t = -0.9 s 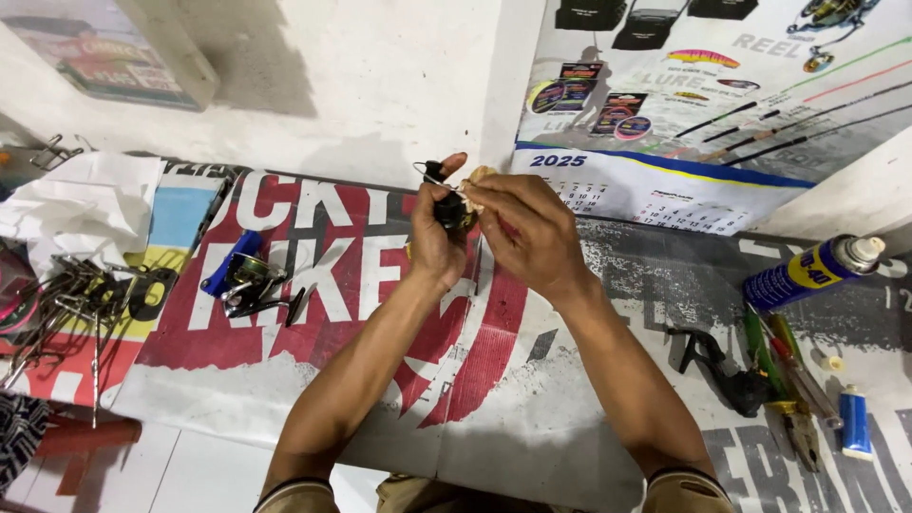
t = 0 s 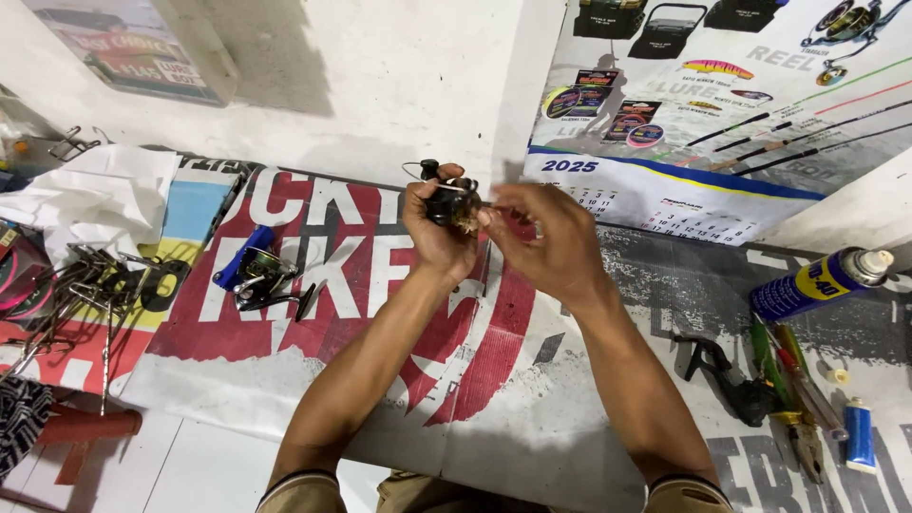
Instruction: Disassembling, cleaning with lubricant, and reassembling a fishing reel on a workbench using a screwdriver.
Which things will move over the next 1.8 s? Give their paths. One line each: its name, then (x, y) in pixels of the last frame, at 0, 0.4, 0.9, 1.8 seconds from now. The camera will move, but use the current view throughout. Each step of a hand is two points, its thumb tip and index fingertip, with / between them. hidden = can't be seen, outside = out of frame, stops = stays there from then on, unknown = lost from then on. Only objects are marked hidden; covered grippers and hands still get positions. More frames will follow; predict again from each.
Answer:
left hand: (428, 184)/(453, 170) (453, 181)/(458, 181) (458, 173)/(468, 177) (467, 205)/(466, 188)
right hand: (493, 214)/(494, 188) (482, 216)/(479, 185) (513, 206)/(501, 190) (496, 226)/(502, 180)

